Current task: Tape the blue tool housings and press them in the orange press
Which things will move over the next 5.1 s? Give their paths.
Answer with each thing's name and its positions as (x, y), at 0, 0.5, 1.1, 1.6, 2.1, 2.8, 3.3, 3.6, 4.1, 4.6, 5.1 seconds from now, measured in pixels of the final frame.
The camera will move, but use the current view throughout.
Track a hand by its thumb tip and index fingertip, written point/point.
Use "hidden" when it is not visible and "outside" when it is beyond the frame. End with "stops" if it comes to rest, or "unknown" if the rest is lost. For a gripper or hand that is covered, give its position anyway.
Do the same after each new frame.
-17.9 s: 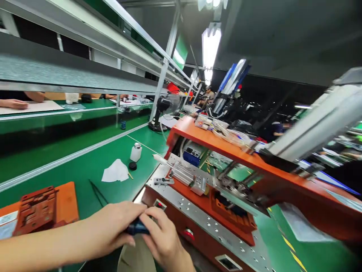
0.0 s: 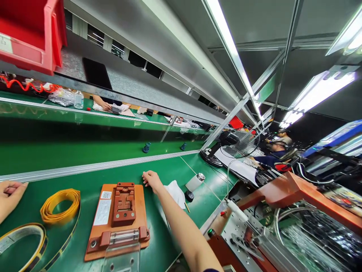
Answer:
blue tool housing: (147, 147) (147, 147) (124, 158) (107, 214) (125, 195) (121, 210) stops
black tweezers: (168, 207) (168, 207) (168, 207) (168, 207) (168, 207) (168, 207) (168, 207) (164, 202) (156, 197) (157, 191) (120, 188)
yellow roll of label tape: (61, 206) (61, 206) (61, 206) (61, 206) (61, 206) (61, 206) (61, 206) (61, 206) (62, 203) (42, 250) (40, 265)
clear hinged jig cover: (122, 259) (122, 259) (122, 259) (122, 259) (122, 259) outside (128, 251) (123, 235) stops
right hand: (143, 172)/(143, 176) (145, 145)/(147, 141) (125, 157)/(125, 152) (111, 233)/(111, 195) (119, 212)/(122, 181) (119, 222)/(115, 203) (161, 218)/(165, 206) (165, 214)/(164, 210) (161, 206)/(159, 207) (146, 193)/(144, 190) (109, 192)/(110, 187)

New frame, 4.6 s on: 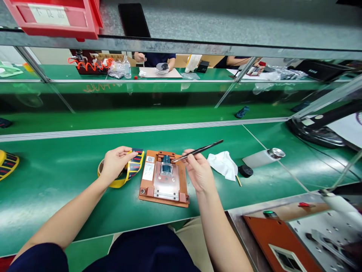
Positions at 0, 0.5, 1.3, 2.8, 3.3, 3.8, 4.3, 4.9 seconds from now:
black tweezers: (198, 151) (155, 142) (194, 149) (198, 149) (216, 156) (202, 168) stops
yellow roll of label tape: (120, 170) (120, 176) (134, 151) stops
clear hinged jig cover: (167, 181) (167, 181) (167, 181) (167, 181) (167, 176) (164, 217) stops
left hand: (137, 153)/(133, 152) (138, 157)/(134, 157) (149, 150)/(141, 146) (165, 198)/(172, 175) (166, 189)/(167, 166) (159, 236)/(167, 228) (162, 228)/(166, 227) (159, 205)/(169, 202)
right hand: (187, 154)/(185, 151) (152, 146)/(154, 144) (179, 155)/(179, 156) (177, 158)/(178, 158) (204, 162)/(202, 161) (187, 175)/(181, 166) (171, 175)/(164, 170) (162, 174)/(171, 168)

